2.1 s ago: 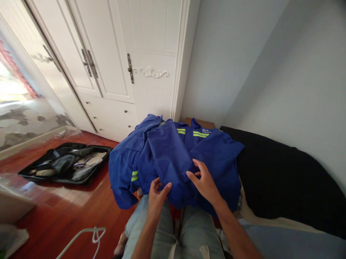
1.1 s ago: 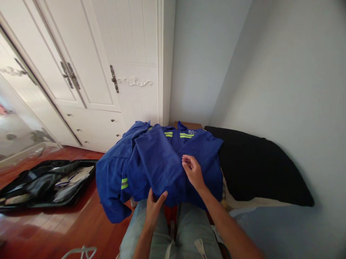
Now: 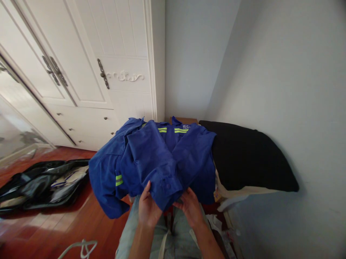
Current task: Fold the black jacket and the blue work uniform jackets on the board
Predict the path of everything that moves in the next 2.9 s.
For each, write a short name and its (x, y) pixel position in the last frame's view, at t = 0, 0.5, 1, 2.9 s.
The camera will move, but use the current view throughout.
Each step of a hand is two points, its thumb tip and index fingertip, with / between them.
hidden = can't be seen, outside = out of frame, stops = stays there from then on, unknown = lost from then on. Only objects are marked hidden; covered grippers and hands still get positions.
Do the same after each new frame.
blue work jacket with reflective stripes: (170, 160) (171, 160) (171, 161) (168, 167)
left hand: (153, 182)/(159, 178) (174, 186)/(174, 178) (153, 197)/(153, 199) (116, 215)/(116, 204)

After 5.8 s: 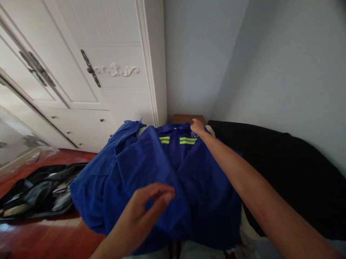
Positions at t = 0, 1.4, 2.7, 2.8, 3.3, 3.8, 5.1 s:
left hand: (167, 202)/(168, 195) (181, 132)/(179, 130) (161, 123)/(162, 127) (159, 123)/(162, 128) (164, 124)/(162, 129) (169, 130)/(167, 122) (163, 125)/(163, 121)
right hand: (190, 127)/(190, 120) (187, 125)/(186, 123) (187, 119)/(186, 120) (187, 122)/(188, 123) (179, 127)/(180, 123) (188, 122)/(187, 121) (182, 123)/(181, 124)

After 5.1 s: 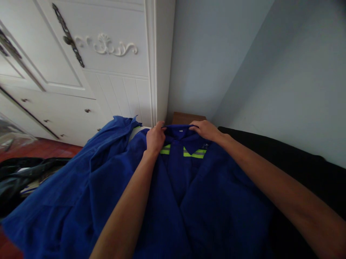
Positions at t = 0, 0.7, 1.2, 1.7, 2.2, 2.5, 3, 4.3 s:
left hand: (164, 128)/(165, 123) (165, 136)/(164, 129) (164, 131)/(162, 132) (159, 129)/(157, 121) (174, 139)/(167, 129) (166, 132)/(159, 125) (156, 136)/(159, 129) (165, 131)/(165, 136)
right hand: (190, 128)/(187, 128) (194, 134)/(195, 130) (194, 134)/(197, 131) (194, 131)/(197, 130) (187, 147)/(185, 136) (185, 143)/(183, 136) (171, 134)/(167, 133) (175, 127)/(177, 125)

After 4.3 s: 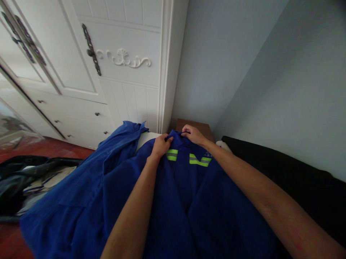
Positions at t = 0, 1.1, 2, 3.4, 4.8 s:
blue work jacket with reflective stripes: (184, 206) (184, 205) (184, 205) (182, 202) (184, 255)
left hand: (172, 138)/(171, 142) (172, 133)/(168, 143) (166, 139)/(168, 132) (181, 143)/(173, 134) (147, 228)/(146, 199)
right hand: (182, 134)/(183, 133) (182, 132)/(184, 132) (181, 130)/(183, 131) (189, 149)/(195, 140) (206, 249)/(197, 209)

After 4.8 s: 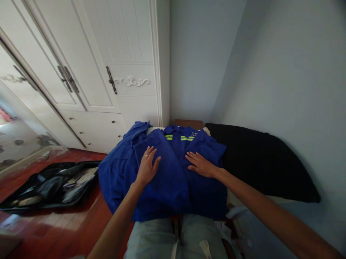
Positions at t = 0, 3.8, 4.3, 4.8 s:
blue work jacket with reflective stripes: (177, 173) (174, 195) (169, 185) (173, 142)
right hand: (187, 169)/(184, 158) (207, 238)/(188, 211) (219, 195)/(204, 199) (191, 102)/(192, 106)

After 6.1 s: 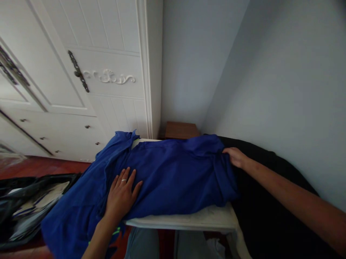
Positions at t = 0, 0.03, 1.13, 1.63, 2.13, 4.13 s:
blue work jacket with reflective stripes: (174, 176) (174, 176) (177, 177) (179, 178) (180, 179) (179, 183)
left hand: (140, 183)/(135, 170) (140, 183)/(135, 170) (150, 211)/(147, 188) (145, 200)/(138, 178) (140, 192)/(142, 183) (149, 224)/(151, 242)
right hand: (218, 149)/(217, 149) (221, 148)/(220, 148) (238, 196)/(235, 198) (248, 206)/(240, 183) (236, 184)/(236, 177) (165, 200)/(162, 185)

